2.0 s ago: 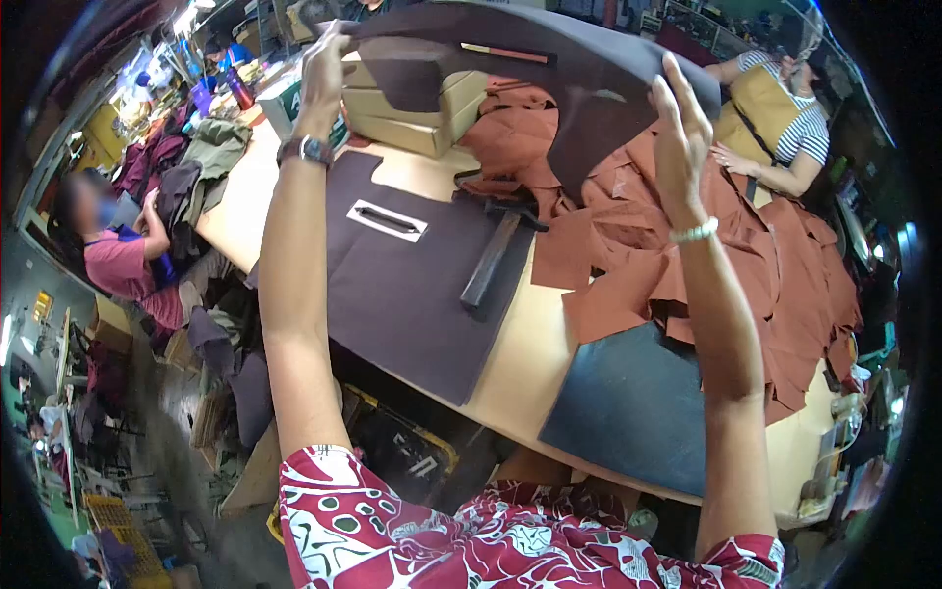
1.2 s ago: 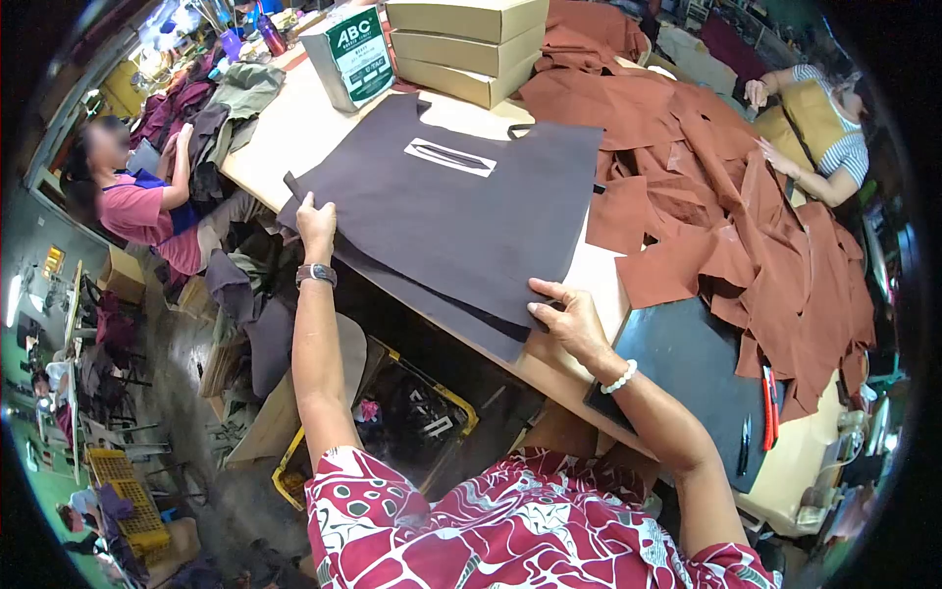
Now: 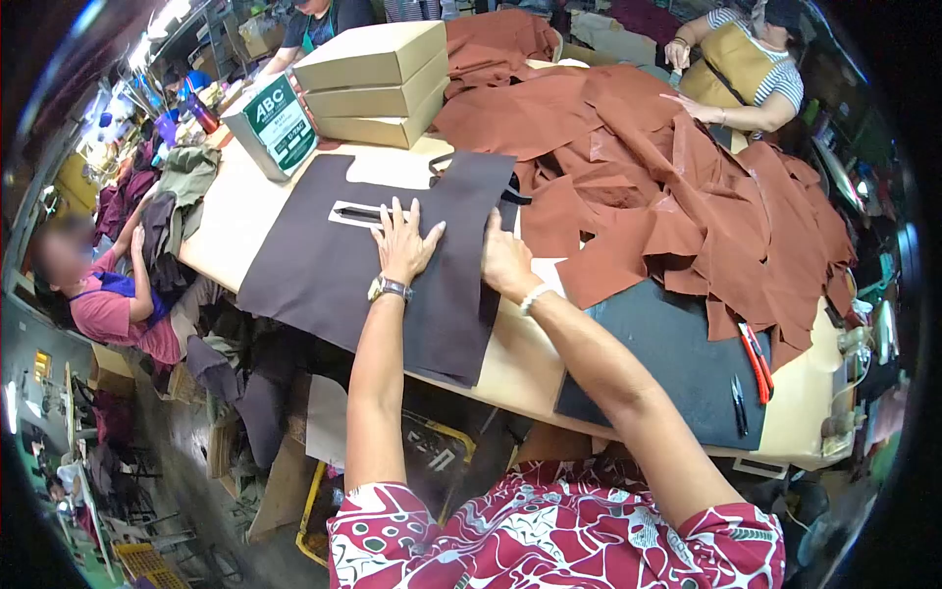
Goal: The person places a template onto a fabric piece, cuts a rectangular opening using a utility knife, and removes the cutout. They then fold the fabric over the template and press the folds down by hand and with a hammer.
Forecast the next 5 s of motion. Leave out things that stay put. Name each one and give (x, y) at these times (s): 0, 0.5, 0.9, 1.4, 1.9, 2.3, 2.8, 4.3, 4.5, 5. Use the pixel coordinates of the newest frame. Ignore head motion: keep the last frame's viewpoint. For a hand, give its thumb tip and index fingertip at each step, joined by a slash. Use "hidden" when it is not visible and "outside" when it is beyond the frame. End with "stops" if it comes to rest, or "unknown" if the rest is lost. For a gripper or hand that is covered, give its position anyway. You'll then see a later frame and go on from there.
dark fabric panel with finished slot: (375, 265) (372, 261) (383, 245) stops
hammer: hidden (529, 190) (491, 185) (473, 230) (465, 235) stops
dark fabric panel with rectangular template: hidden hidden hidden hidden (710, 577) (710, 577) (710, 577) (738, 495) (719, 451) (697, 376)
left hand: (440, 227)/(412, 201) (453, 234)/(423, 204) (449, 233)/(432, 207) (431, 223)/(426, 203) (422, 222)/(419, 210) (592, 300)/(577, 258) (684, 388)/(684, 349) (659, 459)/(664, 449) (642, 351)/(646, 342) (687, 395)/(693, 345)
right hand: (478, 257)/(503, 209) (521, 189)/(541, 163) (480, 209)/(495, 182) (455, 286)/(472, 247) (726, 456)/(748, 442) (745, 513)/(759, 504) (721, 561)/(736, 544) (719, 498)/(724, 460) (715, 471)/(717, 453) (756, 412)/(770, 404)

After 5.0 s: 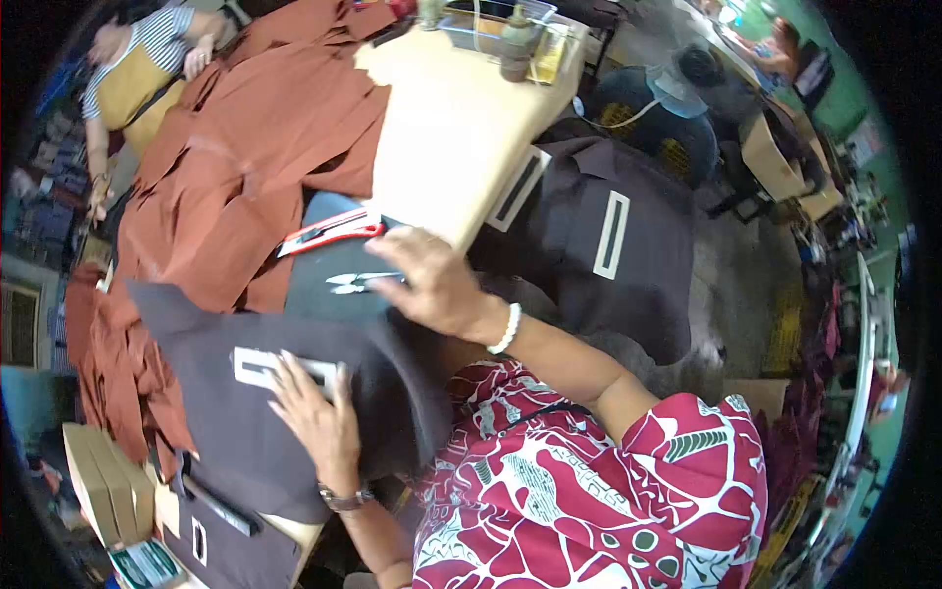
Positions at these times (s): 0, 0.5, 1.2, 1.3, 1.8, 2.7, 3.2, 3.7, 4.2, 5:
dark fabric panel with rectangular template: (287, 405) (273, 412) (269, 418) (269, 419) (267, 423) (297, 411) (292, 407) (315, 395) (298, 393) (298, 393)
dark fabric panel with rectangular template: (612, 243) (631, 244) (634, 241) (633, 243) (625, 240) (594, 248) stops
red utility knife: (333, 231) (333, 231) (333, 231) (333, 231) (333, 231) (333, 231) (333, 231) (333, 231) (317, 246) (310, 308)
black thread snips: (362, 281) (362, 281) (362, 281) (362, 281) (362, 281) (343, 273) (349, 348) (386, 227) (353, 311) (353, 311)
right hand: (379, 281)/(380, 248) (540, 172)/(564, 148) (602, 132)/(627, 124) (591, 156)/(625, 139) (586, 151)/(612, 134) (348, 283)/(345, 267) (350, 360)/(371, 337) (394, 225)/(399, 216) (344, 270)/(334, 251) (316, 336)/(297, 313)

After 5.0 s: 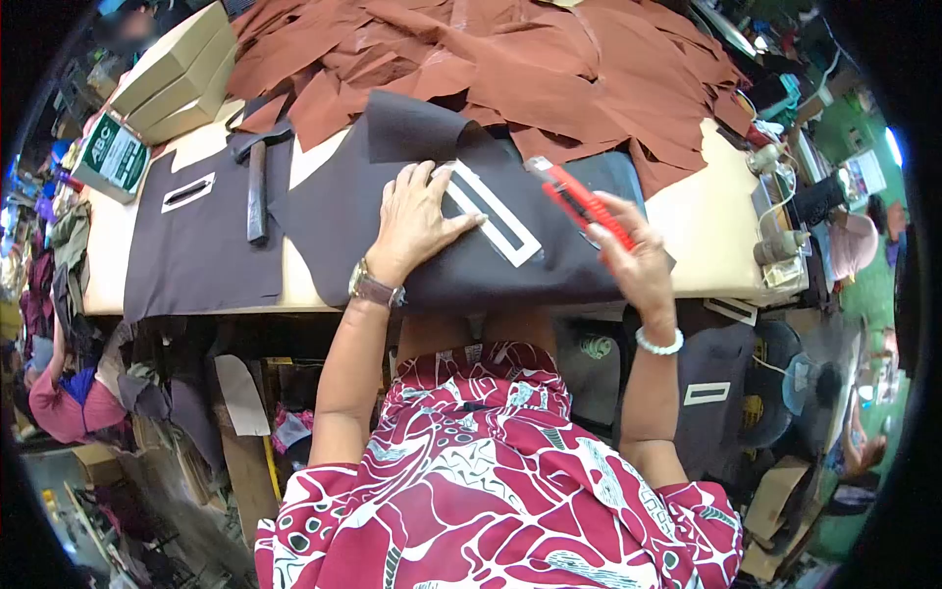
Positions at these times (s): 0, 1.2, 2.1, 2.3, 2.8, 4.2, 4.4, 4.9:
dark fabric panel with rectangular template: (449, 228) (449, 228) (449, 228) (452, 223) (442, 236) (467, 233) (468, 240) (472, 227)
red utility knife: (581, 203) (470, 175) (534, 251) (548, 251) (625, 165) (635, 192) stops
black thread snips: (589, 239) (589, 239) (589, 239) (589, 239) (589, 239) (476, 230) (457, 164) (479, 194)
left hand: (477, 217)/(446, 166) (470, 214)/(438, 164) (469, 216)/(440, 165) (463, 216)/(434, 161) (340, 201)/(324, 189) (450, 195)/(454, 194) (438, 175)/(452, 179) (446, 183)/(431, 189)
right hand: (594, 229)/(595, 200) (491, 193)/(480, 166) (564, 276)/(553, 240) (572, 282)/(564, 247) (632, 181)/(640, 182) (473, 239)/(470, 213) (454, 169)/(457, 160) (518, 105)/(512, 112)

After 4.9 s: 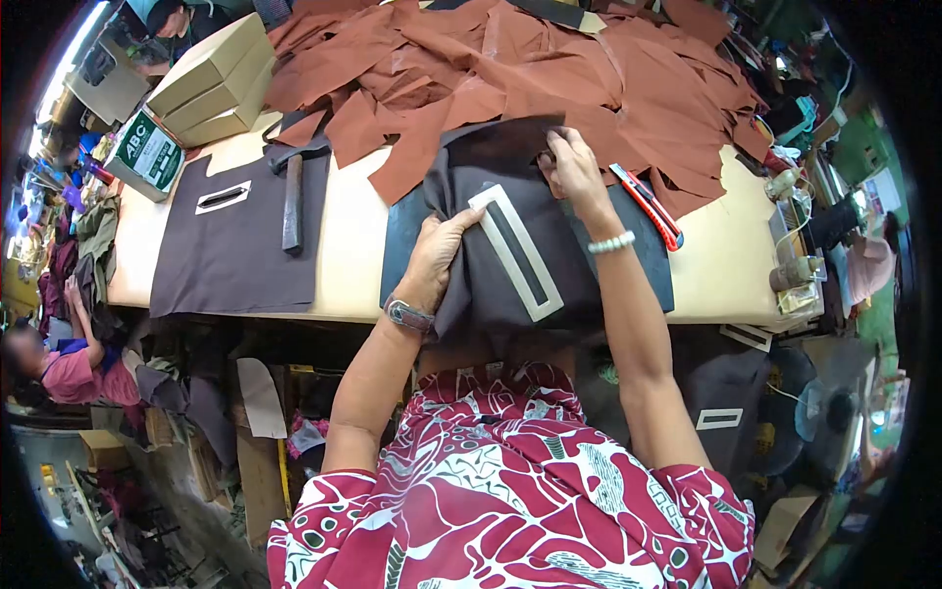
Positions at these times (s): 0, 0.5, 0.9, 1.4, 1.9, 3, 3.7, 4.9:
dark fabric panel with rectangular template: (500, 250) (498, 259) (489, 264) (492, 287) (507, 292) (484, 276) (495, 277) (514, 277)
black thread snips: (509, 217) (529, 248) (595, 197) hidden hidden (569, 206) (575, 192) hidden
left hand: (479, 205)/(464, 211) (476, 205)/(475, 199) (452, 207)/(451, 199) (468, 233)/(444, 230) (493, 225)/(467, 231) (467, 196)/(463, 186) (411, 189)/(418, 183) (499, 208)/(489, 200)
right hand: (546, 135)/(541, 141) (533, 233)/(532, 239) (570, 192)/(580, 140) (544, 140)/(541, 140) (627, 142)/(628, 146) (541, 194)/(569, 176) (563, 197)/(578, 214) (540, 125)/(535, 107)

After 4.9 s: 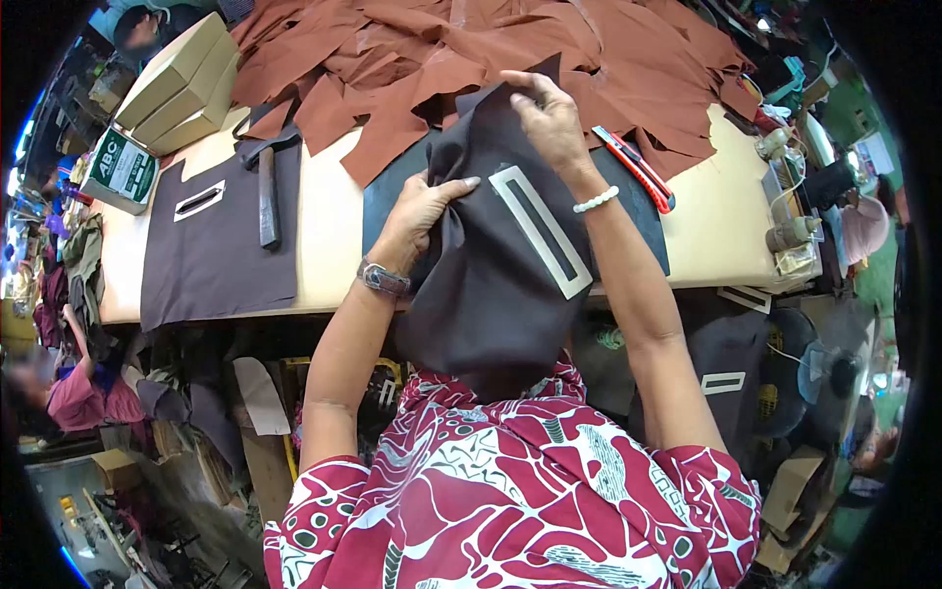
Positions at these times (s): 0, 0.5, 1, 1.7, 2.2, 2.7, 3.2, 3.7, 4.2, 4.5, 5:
dark fabric panel with rectangular template: (500, 250) (463, 241) (460, 256) (471, 258) (489, 248) (489, 250) (484, 256) (481, 257) (491, 241) (501, 251) (506, 256)
black thread snips: hidden hidden hidden hidden hidden (521, 232) (515, 233) (515, 233) (517, 254) (524, 241) (525, 237)
left hand: (477, 180)/(467, 172) (362, 204)/(361, 188) (399, 193)/(394, 204) (461, 177)/(458, 207) (468, 192)/(472, 194) (478, 193)/(483, 193) (478, 197)/(478, 190) (478, 198)/(475, 189) (471, 193)/(476, 185) (487, 202)/(492, 198) (490, 205)/(497, 203)
right hand: (515, 90)/(508, 72) (460, 90)/(464, 90) (462, 105)/(460, 104) (465, 98)/(463, 106) (527, 203)/(507, 198) (530, 217)/(527, 206) (517, 214)/(522, 204) (518, 216)/(523, 203) (525, 244)/(530, 239) (535, 230)/(541, 230) (532, 228)/(539, 225)

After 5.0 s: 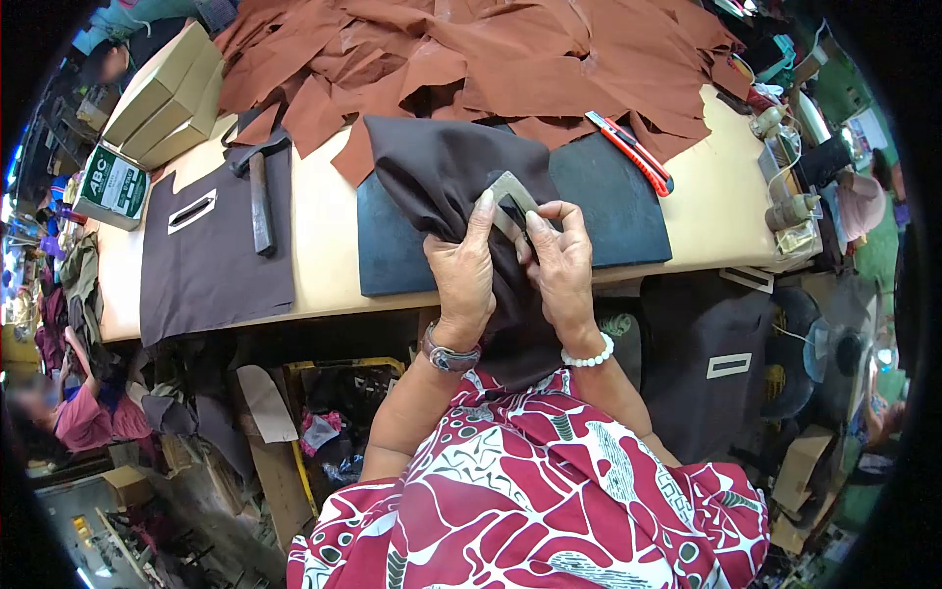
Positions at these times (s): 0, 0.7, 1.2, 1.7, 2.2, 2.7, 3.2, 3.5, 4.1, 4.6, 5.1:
dark fabric panel with rectangular template: (503, 247) (503, 242) (505, 256) (444, 225) (407, 274) (250, 260) (446, 205) (457, 213) (468, 218) (474, 226) (483, 228)
black thread snips: (523, 227) (531, 224) (527, 161) (572, 237) (472, 278) hidden hidden hidden (519, 194) (524, 194) (524, 207)
left hand: (485, 195)/(491, 193) (497, 180)/(500, 173) (486, 195)/(475, 192) (388, 152)/(385, 139) (443, 295)/(463, 220) (188, 216)/(178, 206) (452, 139)/(454, 134) (465, 168)/(463, 156) (465, 154)/(460, 137) (486, 166)/(489, 154) (488, 160)/(488, 149)
right hand: (529, 217)/(536, 214) (541, 225)/(519, 188) (501, 182)/(516, 177) (548, 263)/(549, 254) (481, 288)/(465, 270) (563, 127)/(545, 116) (543, 180)/(519, 166) (522, 204)/(504, 201) (529, 179)/(530, 182) (528, 175)/(532, 171) (534, 193)/(537, 198)

